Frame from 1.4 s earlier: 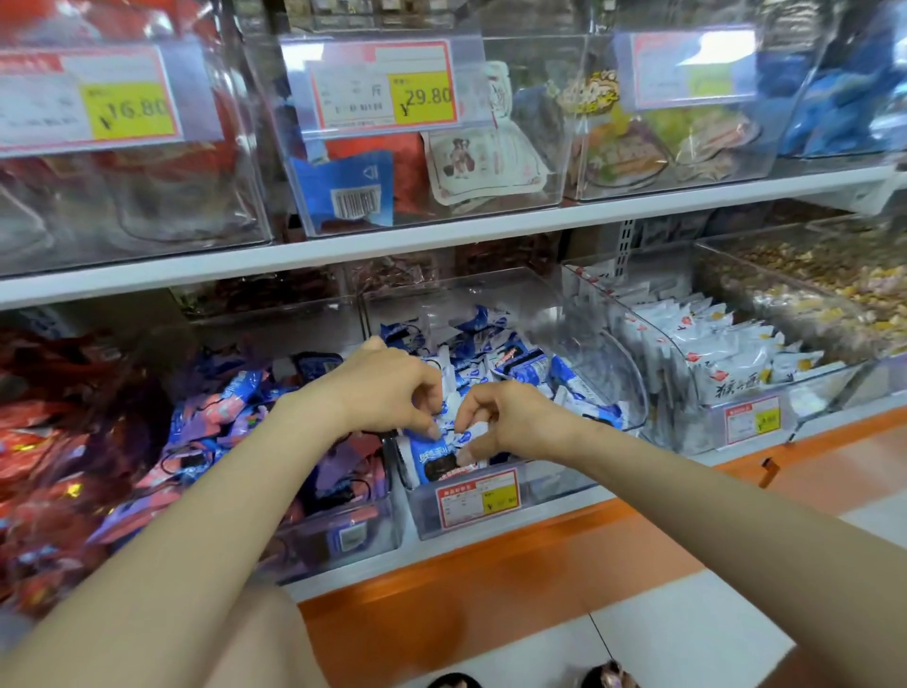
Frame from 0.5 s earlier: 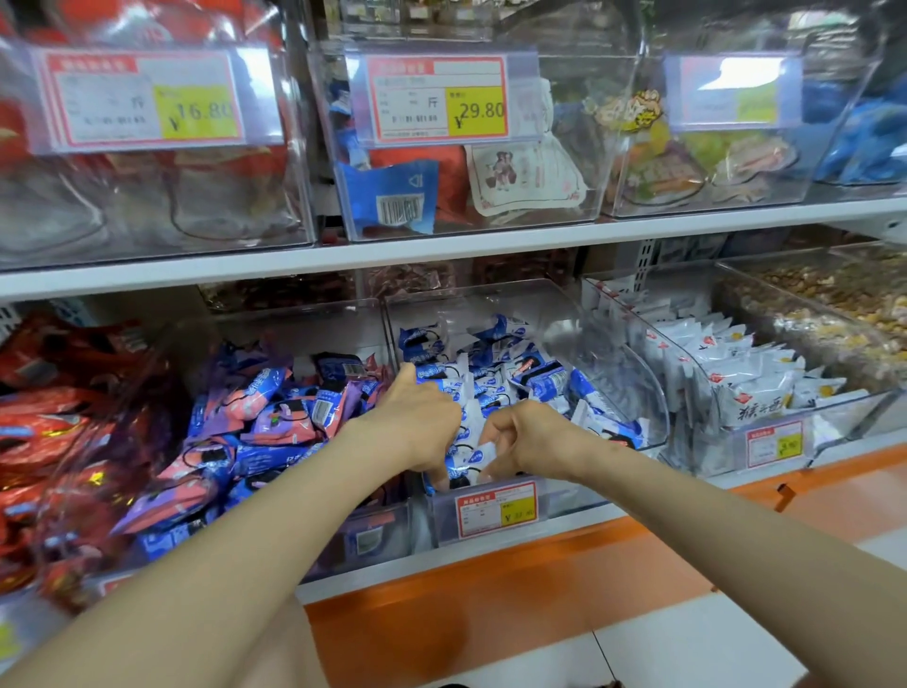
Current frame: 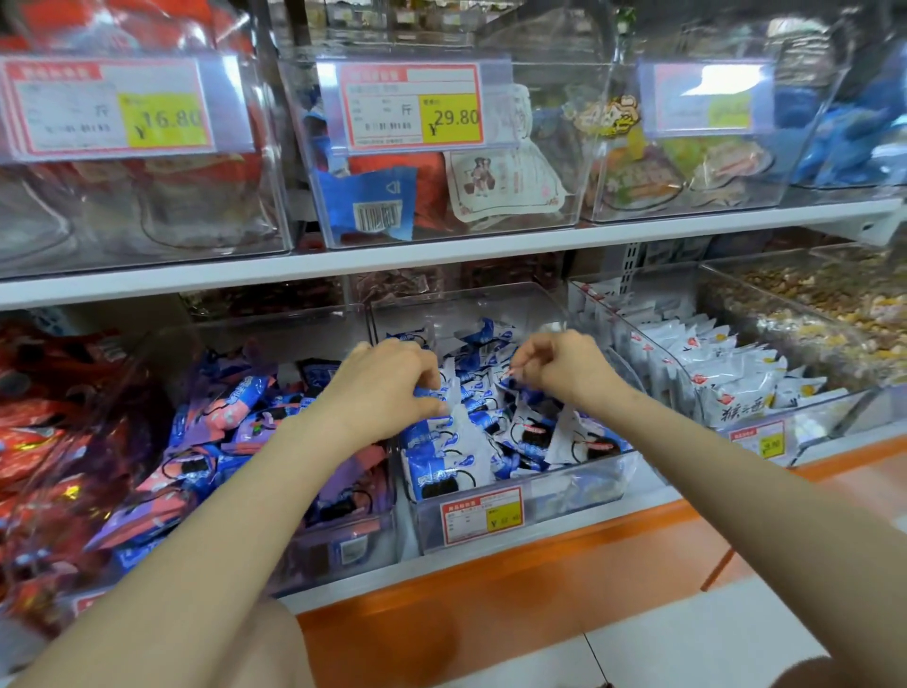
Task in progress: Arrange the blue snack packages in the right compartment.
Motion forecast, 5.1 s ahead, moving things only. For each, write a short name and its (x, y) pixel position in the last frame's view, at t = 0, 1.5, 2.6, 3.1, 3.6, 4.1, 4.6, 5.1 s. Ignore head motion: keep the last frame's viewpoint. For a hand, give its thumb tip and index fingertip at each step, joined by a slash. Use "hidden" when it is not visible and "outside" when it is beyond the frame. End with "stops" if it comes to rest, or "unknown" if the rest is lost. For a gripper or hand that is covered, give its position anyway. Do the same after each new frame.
blue and white Oreo packet: (483, 338) hidden (512, 324) stops
blue and white Oreo packet: hidden hidden hidden hidden hidden hidden (530, 360) (466, 336)
blue and white Oreo packet: (434, 390) (432, 374) (431, 374) (432, 373) (431, 377) (441, 371) hidden hidden
left hand: (458, 398)/(443, 378) (437, 380)/(436, 347) (430, 368)/(424, 355) (435, 369)/(427, 354) (431, 370)/(424, 357) (445, 362)/(438, 345) (522, 373)/(514, 342) (481, 327)/(438, 299)
right hand: (523, 372)/(515, 372) (436, 401)/(427, 338) (501, 311)/(501, 301) (510, 431)/(495, 413) (520, 415)/(511, 406) (483, 464)/(489, 431) (536, 367)/(531, 351) (524, 457)/(492, 454)

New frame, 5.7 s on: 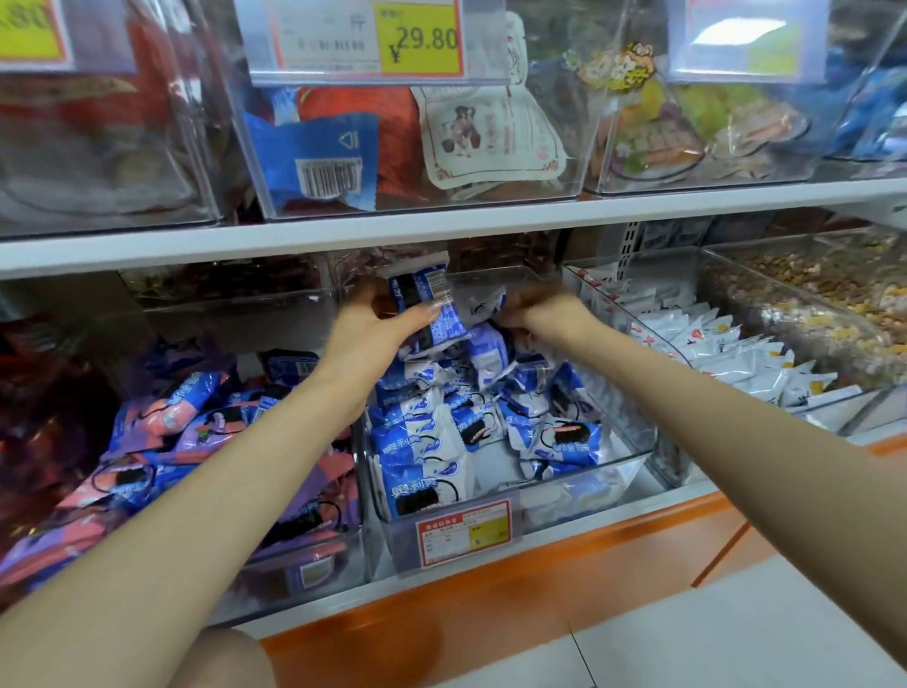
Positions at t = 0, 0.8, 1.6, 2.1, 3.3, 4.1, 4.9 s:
blue and white Oreo packet: (427, 305) (461, 328) (507, 339) (489, 416) (481, 435) stops
left hand: (439, 301)/(406, 285) (474, 338)/(451, 306) (503, 357)/(487, 317) (423, 330)/(418, 321) (474, 363)/(479, 358) (525, 406)/(513, 362) (505, 372)/(498, 343)
right hand: (495, 320)/(502, 324) (521, 368)/(506, 339) (531, 346)/(529, 319) (494, 426)/(502, 406) (482, 435)/(481, 403) (543, 368)/(535, 372) (533, 376)/(520, 353)

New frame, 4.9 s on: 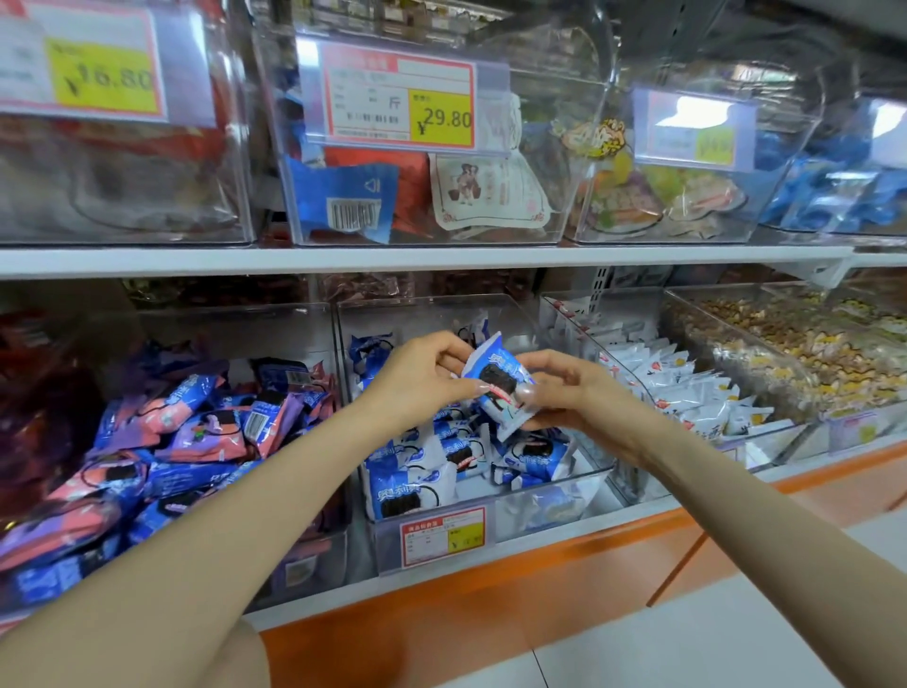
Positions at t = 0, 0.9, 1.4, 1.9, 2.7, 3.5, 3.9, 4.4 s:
blue and white Oreo packet: (500, 383) (470, 474) (469, 478) (480, 483) stops
blue and white Oreo packet: hidden (405, 379) (412, 371) (450, 362) (475, 450) (469, 459) (483, 465) (483, 465)
blue and white Oreo packet: hidden hidden hidden hidden (406, 380) (411, 371) (463, 396) (488, 397)
left hand: (487, 390)/(482, 363) (410, 394)/(405, 358) (403, 358)/(402, 348) (440, 357)/(437, 355) (414, 368)/(400, 336) (415, 385)/(405, 344) (473, 371)/(470, 398) (489, 379)/(467, 383)
right hand: (511, 395)/(501, 373) (473, 483)/(459, 449) (476, 479)/(472, 443) (477, 476)/(483, 435) (470, 470)/(465, 436) (488, 480)/(494, 455) (492, 394)/(484, 342) (494, 398)/(491, 382)

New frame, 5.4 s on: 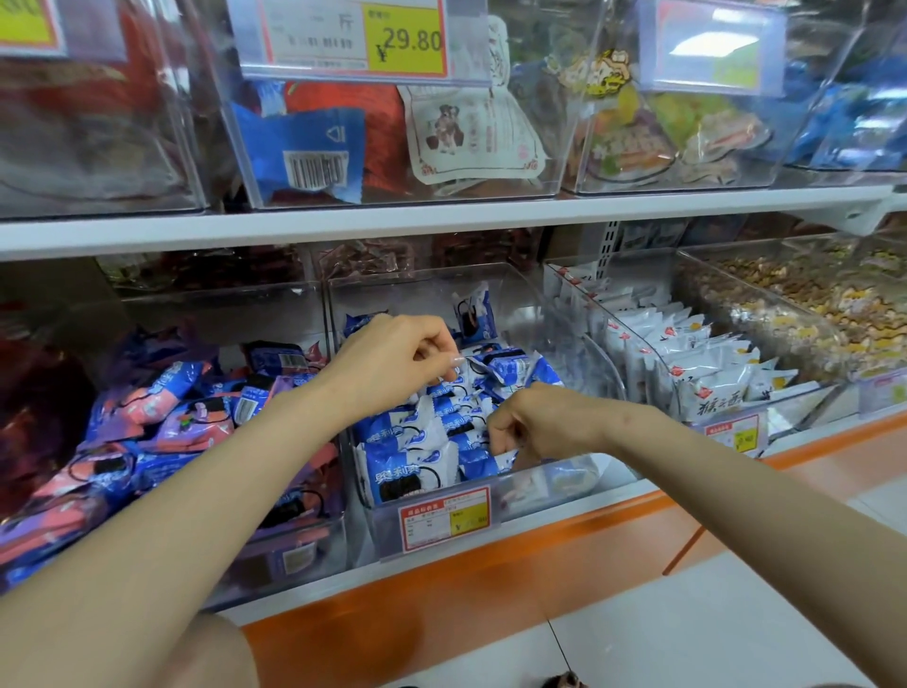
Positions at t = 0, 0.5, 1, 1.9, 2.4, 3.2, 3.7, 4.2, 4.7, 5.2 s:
blue and white Oreo packet: (475, 315) (475, 315) (475, 315) (475, 315) (475, 315) (475, 315) (483, 314) (499, 304) (551, 297) (549, 305)
blue and white Oreo packet: hidden hidden hidden (456, 342) (439, 279) (444, 314) (444, 330) (446, 336) (447, 340) (438, 320)
left hand: (463, 353)/(458, 364) (456, 347)/(453, 356) (428, 339)/(433, 348) (471, 347)/(447, 339) (438, 292)/(433, 255) (429, 311)/(435, 307) (466, 299)/(492, 266) (484, 309)/(477, 295) (439, 366)/(436, 323) (434, 310)/(434, 302)
right hand: (512, 461)/(496, 454) (494, 468)/(487, 452) (494, 465)/(495, 453) (462, 307)/(462, 336) (524, 346)/(516, 339) (531, 338)/(514, 340) (542, 333)/(522, 334) (503, 313)/(519, 309) (543, 287)/(556, 278) (540, 296)/(561, 303)

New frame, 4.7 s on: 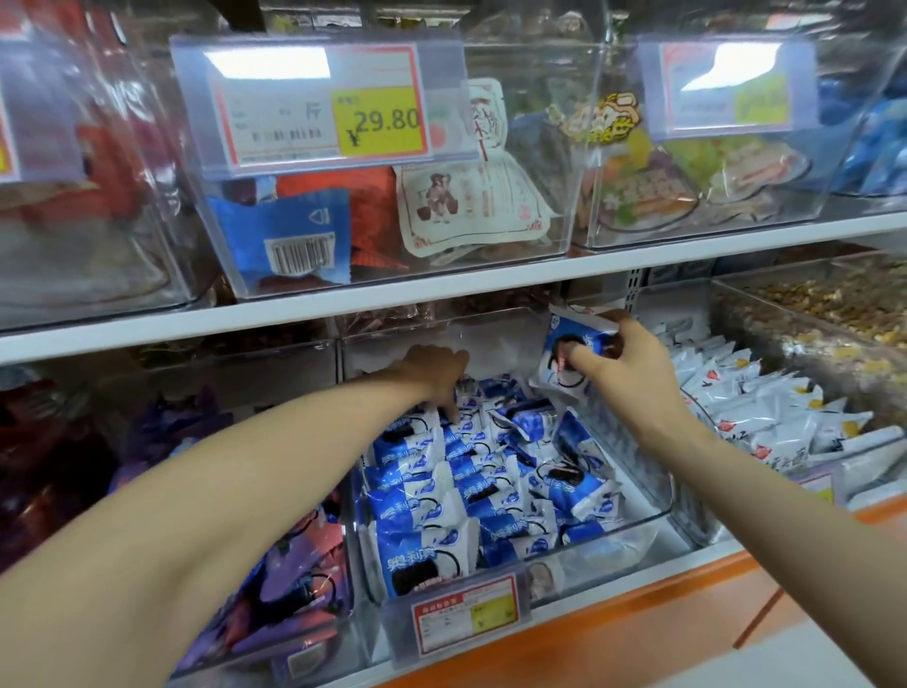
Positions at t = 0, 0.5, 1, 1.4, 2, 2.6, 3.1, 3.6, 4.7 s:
blue and white Oreo packet: (572, 352) (571, 359) (562, 362) (486, 347) (457, 377) (460, 379) (469, 382) hidden hidden
blue and white Oreo packet: (465, 396) (454, 377) (454, 376) (444, 390) (444, 390) hidden hidden hidden hidden
blue and white Oreo packet: (527, 420) (527, 420) (527, 420) (527, 420) (527, 420) (527, 420) (527, 420) (535, 423) (480, 387)
left hand: (460, 420)/(455, 374) (452, 361)/(452, 353) (442, 340)/(455, 342) (410, 340)/(409, 322) (387, 352)/(393, 344) (441, 377)/(453, 353) (445, 372)/(479, 348) (517, 432)/(532, 388) (481, 372)/(480, 357)
right hand: (563, 339)/(576, 329) (561, 349)/(585, 354) (556, 344)/(578, 347) (481, 357)/(485, 320) (461, 380)/(477, 356) (469, 379)/(470, 364) (523, 318)/(508, 311) (551, 348)/(539, 349) (521, 347)/(506, 337)

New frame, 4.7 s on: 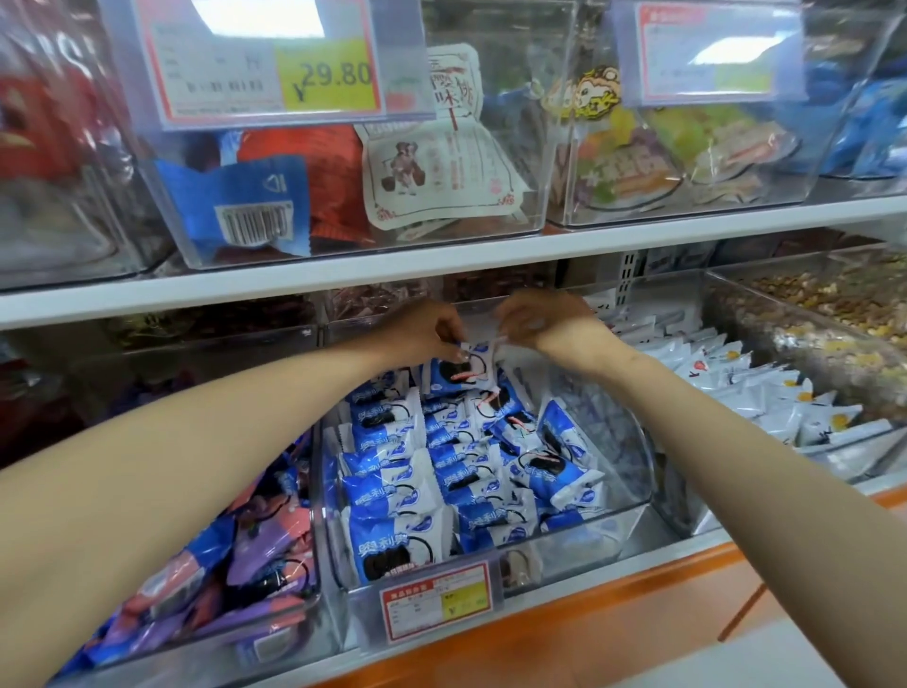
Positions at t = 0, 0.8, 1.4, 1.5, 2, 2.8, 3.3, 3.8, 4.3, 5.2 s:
blue and white Oreo packet: (459, 372) (442, 391) (449, 389) (448, 390) (456, 408) stops
blue and white Oreo packet: hidden (492, 398) (547, 343) (548, 339) (515, 332) (456, 367) (455, 370) hidden hidden hidden
blue and white Oreo packet: (505, 416) (505, 416) (505, 416) (505, 416) (505, 416) (505, 416) (505, 416) (505, 416) (505, 416) (485, 378)
left hand: (466, 359)/(465, 344) (437, 378)/(439, 362) (450, 375)/(442, 368) (450, 375)/(442, 368) (448, 327)/(450, 332) (460, 399)/(454, 374) (457, 402)/(451, 377) (459, 405)/(460, 381) (454, 401)/(451, 379) (471, 368)/(456, 339)
right hand: (506, 334)/(491, 323) (498, 397)/(494, 375) (526, 339)/(535, 303) (523, 331)/(540, 303) (518, 329)/(521, 293) (538, 329)/(518, 315) (540, 337)/(523, 320) (537, 338)/(520, 326) (543, 339)/(525, 324) (485, 375)/(488, 348)

